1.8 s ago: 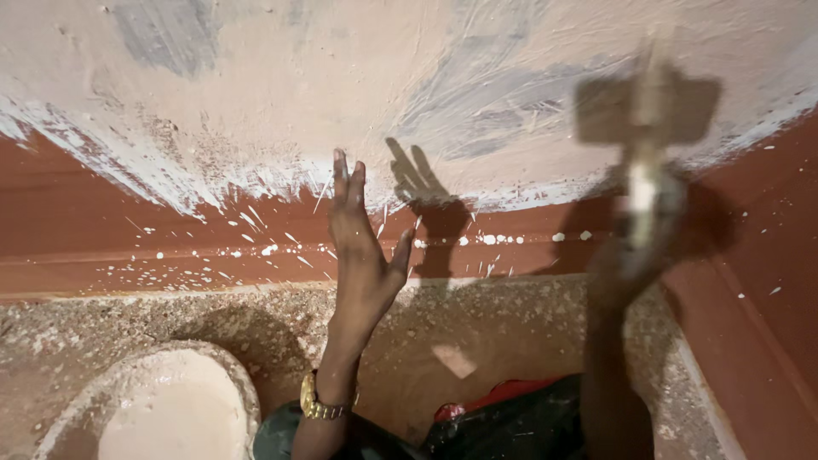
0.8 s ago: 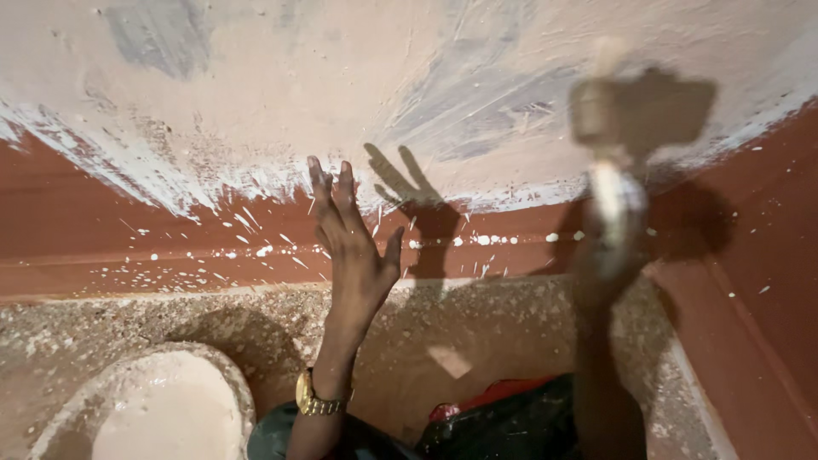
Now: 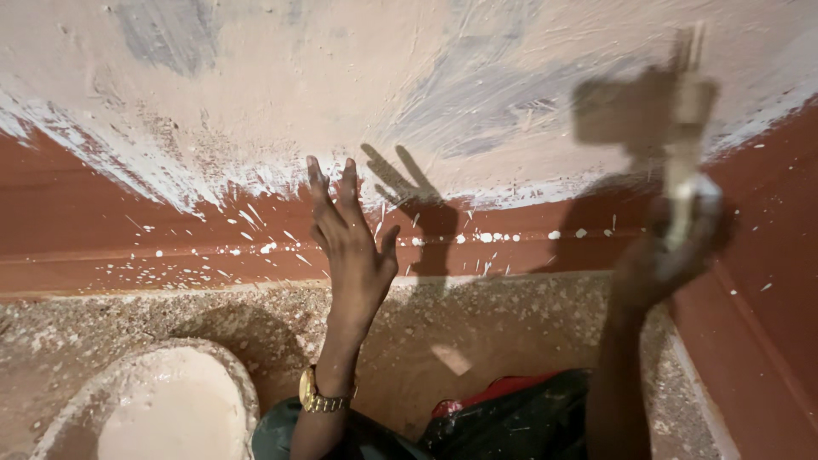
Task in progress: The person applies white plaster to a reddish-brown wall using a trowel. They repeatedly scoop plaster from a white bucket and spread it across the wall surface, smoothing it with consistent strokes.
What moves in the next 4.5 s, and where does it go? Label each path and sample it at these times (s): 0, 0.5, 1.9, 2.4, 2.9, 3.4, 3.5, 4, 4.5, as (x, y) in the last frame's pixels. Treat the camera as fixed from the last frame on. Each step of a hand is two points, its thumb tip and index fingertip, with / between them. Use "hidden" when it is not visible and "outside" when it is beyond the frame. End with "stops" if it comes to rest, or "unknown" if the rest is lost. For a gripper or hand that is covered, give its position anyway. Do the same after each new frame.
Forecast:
plaster-coated paintbrush: (685, 141) (502, 197) (560, 83) (442, 182) (609, 20) (445, 195) (457, 198) (378, 182) (169, 401)
left hand: (391, 229)/(346, 167) (405, 220)/(343, 162) (364, 209)/(305, 148) (361, 214)/(315, 155) (375, 216)/(355, 160) (352, 214)/(333, 156) (350, 215)/(334, 153) (269, 230)/(211, 192) (168, 457)/outside
right hand: (644, 214)/(687, 181) (518, 231)/(531, 200) (599, 137)/(622, 83) (485, 221)/(483, 191) (611, 104)/(647, 35) (486, 229)/(473, 196) (504, 227)/(486, 194) (400, 223)/(410, 198) (177, 403)/(184, 386)

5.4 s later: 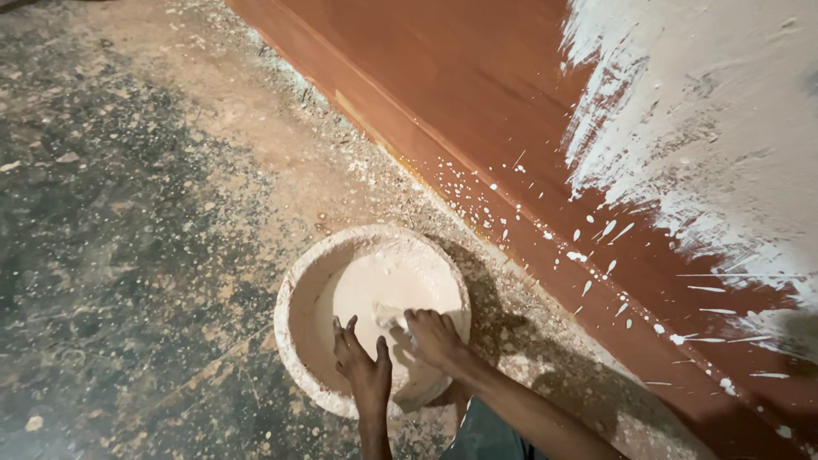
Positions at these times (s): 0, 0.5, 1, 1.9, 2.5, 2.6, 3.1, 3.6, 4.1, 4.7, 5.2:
plaster-coated paintbrush: (396, 323) (406, 297) (403, 316) outside outside outside outside outside outside outside outside
left hand: (383, 337)/(352, 316) (376, 341)/(333, 321) (378, 339)/(329, 325) (539, 294)/(535, 257) (813, 346)/outside (794, 345)/outside (793, 356)/outside (801, 365)/outside (800, 364)/outside (785, 346)/outside (800, 372)/outside
right hand: (407, 339)/(408, 313) (415, 317)/(418, 294) (416, 329)/(418, 309) outside outside outside outside outside outside outside outside

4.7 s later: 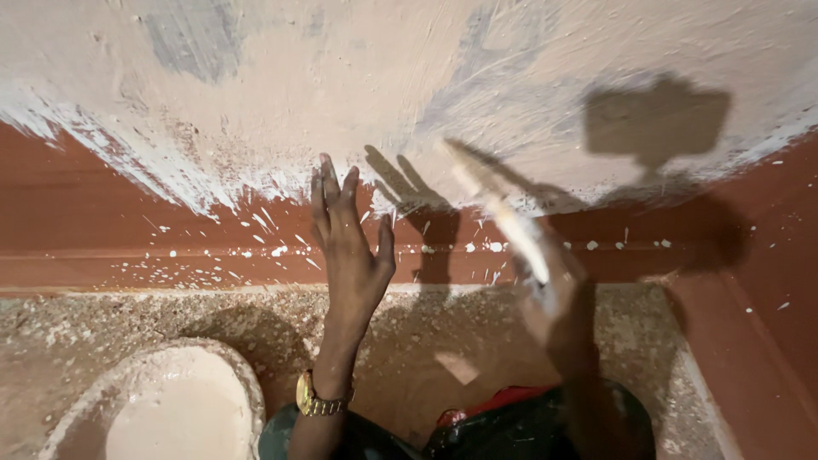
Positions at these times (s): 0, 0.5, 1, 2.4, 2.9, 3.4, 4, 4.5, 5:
plaster-coated paintbrush: (498, 208) (652, 162) (556, 190) (446, 225) (774, 163) (453, 218) (555, 194) (748, 185) (439, 229)
left hand: (383, 219)/(351, 173) (404, 226)/(380, 172) (396, 225)/(366, 179) (389, 223)/(367, 184) (398, 226)/(384, 170) (352, 242)/(357, 167) (394, 223)/(373, 167) (381, 226)/(371, 168) (373, 237)/(374, 175)
right hand: (529, 266)/(536, 221) (629, 234)/(676, 195) (564, 238)/(580, 208) (479, 281)/(482, 243) (709, 236)/(748, 212) (494, 277)/(494, 236) (555, 254)/(574, 214) (718, 246)/(760, 224) (476, 283)/(479, 247)

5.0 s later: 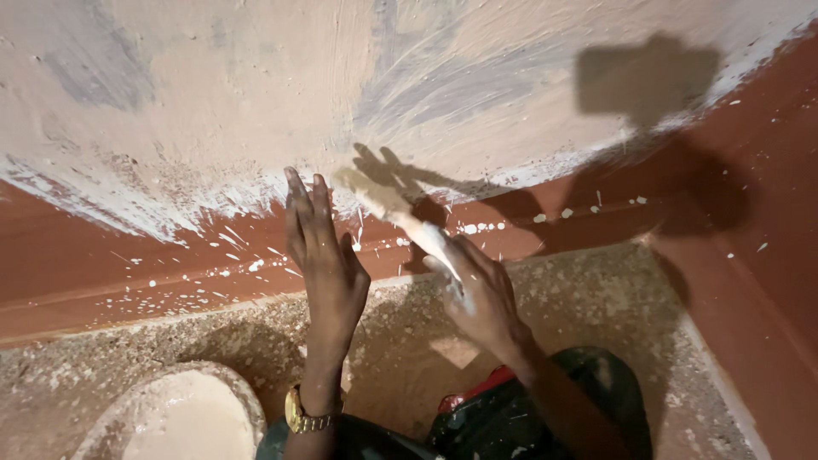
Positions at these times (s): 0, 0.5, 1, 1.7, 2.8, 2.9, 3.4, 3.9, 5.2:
plaster-coated paintbrush: (405, 221) (721, 118) (455, 185) (440, 192) (509, 166) (606, 133) (433, 189) (712, 89) (523, 27)
left hand: (336, 240)/(319, 179) (370, 236)/(334, 179) (393, 245)/(328, 174) (387, 238)/(325, 178) (369, 235)/(306, 176) (380, 234)/(316, 176) (371, 237)/(310, 175) (382, 240)/(325, 173) (370, 244)/(314, 176)
right hand: (450, 269)/(446, 233) (666, 191)/(712, 159) (477, 237)/(487, 206) (468, 245)/(479, 214) (516, 222)/(527, 193) (597, 194)/(625, 166) (455, 235)/(464, 211) (665, 153)/(704, 126) (531, 109)/(559, 16)

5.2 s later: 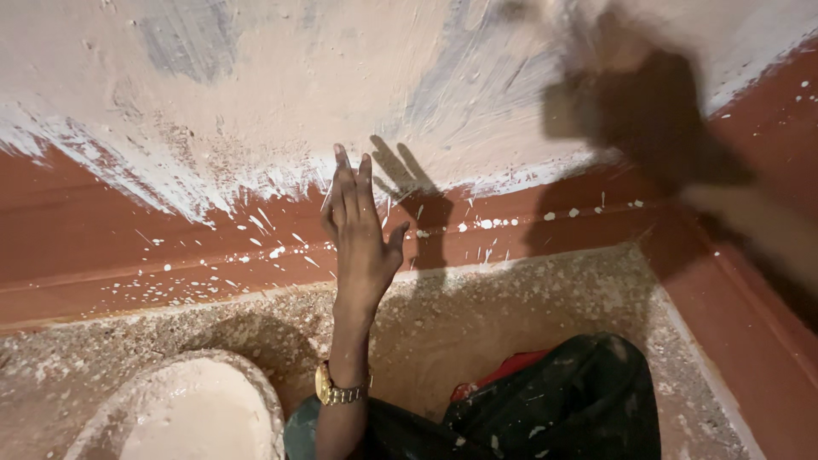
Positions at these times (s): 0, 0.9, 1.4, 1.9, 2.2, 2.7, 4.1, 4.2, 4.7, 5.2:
plaster-coated paintbrush: (573, 32) (604, 47) (452, 83) (399, 135) (374, 161) (585, 84) (169, 451) outside outside (200, 454)
left hand: (404, 229)/(363, 159) (403, 224)/(361, 156) (370, 214)/(310, 157) (364, 215)/(297, 155) (358, 218)/(295, 159) (382, 217)/(340, 160) outside outside outside outside
right hand: (574, 105)/(605, 25) (569, 64)/(596, 7) (502, 141)/(507, 111) unknown

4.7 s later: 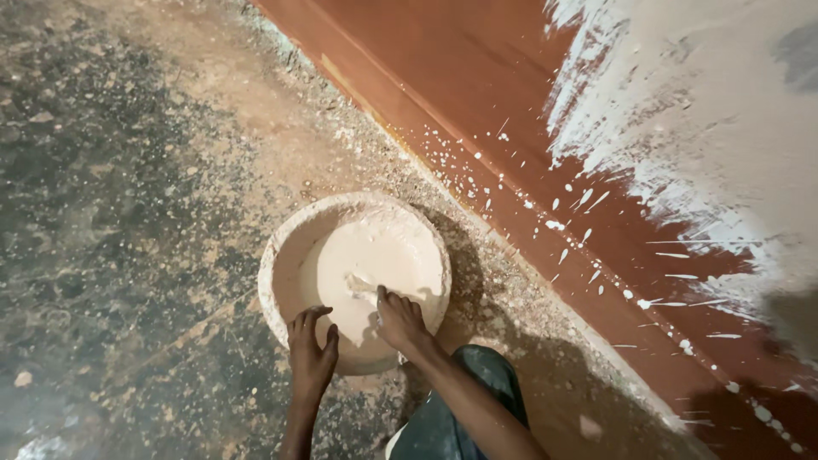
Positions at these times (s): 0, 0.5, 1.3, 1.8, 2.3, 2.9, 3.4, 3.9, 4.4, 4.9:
plaster-coated paintbrush: (369, 290) (373, 281) (364, 293) (366, 288) (561, 277) (782, 391) outside (755, 395) outside (768, 402)
left hand: (334, 323)/(329, 302) (335, 320)/(323, 298) (334, 312)/(310, 295) (326, 312)/(307, 300) (474, 283)/(463, 260) (720, 304)/(746, 310) (713, 323)/(734, 332) (705, 319)/(728, 333) (713, 341)/(735, 357) (714, 332)/(738, 319)
right hand: (374, 318)/(376, 276) (377, 305)/(383, 281) (369, 307)/(371, 281) (371, 307)/(377, 284) (598, 331)/(582, 325) outside/(790, 441) outside (717, 446)/(752, 441) outside (732, 456)/(783, 452)

